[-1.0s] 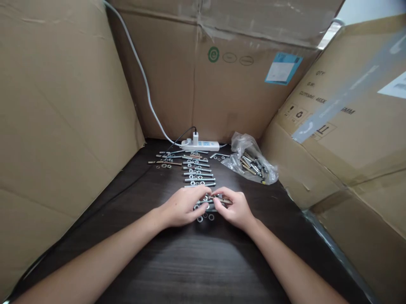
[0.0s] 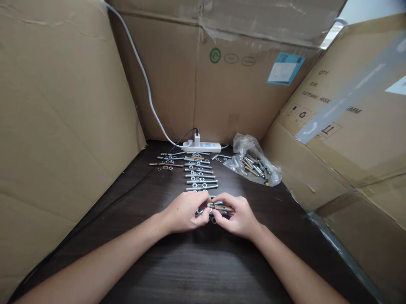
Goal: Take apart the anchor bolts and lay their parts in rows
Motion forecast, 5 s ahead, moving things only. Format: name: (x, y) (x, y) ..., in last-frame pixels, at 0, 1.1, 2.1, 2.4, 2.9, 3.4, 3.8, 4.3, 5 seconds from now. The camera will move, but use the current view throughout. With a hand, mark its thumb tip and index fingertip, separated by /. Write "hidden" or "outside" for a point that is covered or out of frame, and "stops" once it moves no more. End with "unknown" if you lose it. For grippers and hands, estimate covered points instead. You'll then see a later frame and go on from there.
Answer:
brass anchor bolt: (220, 208) (217, 209) hidden hidden hidden (215, 193) (172, 184) (172, 180) (173, 175)
brass anchor sleeve: hidden hidden hidden hidden (185, 183) (159, 176) (155, 171) (155, 171) (149, 171)
left hand: (208, 211)/(208, 209) (213, 200)/(213, 207) (217, 205)/(210, 213) (219, 209)/(211, 216) (185, 182)/(183, 187) (155, 177)/(155, 177) (150, 171)/(150, 172) (150, 173)/(152, 172) (160, 184)/(167, 183)
right hand: (215, 214)/(212, 205) (209, 213)/(206, 204) (216, 205)/(213, 202) (212, 213)/(207, 200) (225, 195)/(220, 190) (222, 200)/(217, 195) (179, 190)/(175, 190) (170, 177)/(168, 178) (233, 187)/(228, 187)

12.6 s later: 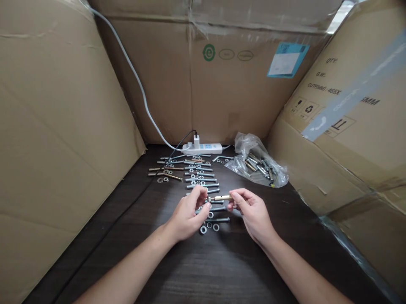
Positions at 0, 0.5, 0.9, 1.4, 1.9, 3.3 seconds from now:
brass anchor bolt: (221, 198) (221, 203) (222, 205) (224, 210) (227, 204) (225, 206)
left hand: (210, 206)/(208, 203) (212, 205)/(214, 202) (216, 210)/(215, 207) (215, 207)/(212, 212) (213, 213)/(219, 205) (215, 212)/(218, 207)
right hand: (232, 194)/(229, 197) (228, 196)/(221, 204) (229, 198)/(238, 214) (231, 198)/(244, 215) stops

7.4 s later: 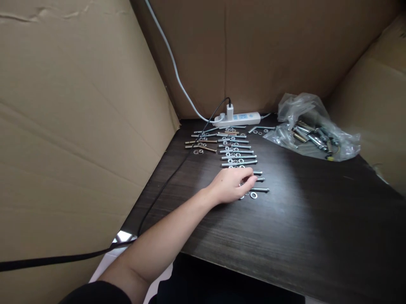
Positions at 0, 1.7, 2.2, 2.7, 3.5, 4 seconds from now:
brass anchor bolt: hidden (286, 165) (268, 173) (268, 175) (276, 167) (266, 158)
brass anchor sleeve: hidden hidden hidden hidden (261, 171) (225, 157)
left hand: (256, 180)/(248, 187) (251, 168)/(249, 176) (256, 172)/(258, 179) (262, 172)/(254, 181) (257, 173)/(250, 181) (223, 157)/(222, 162)

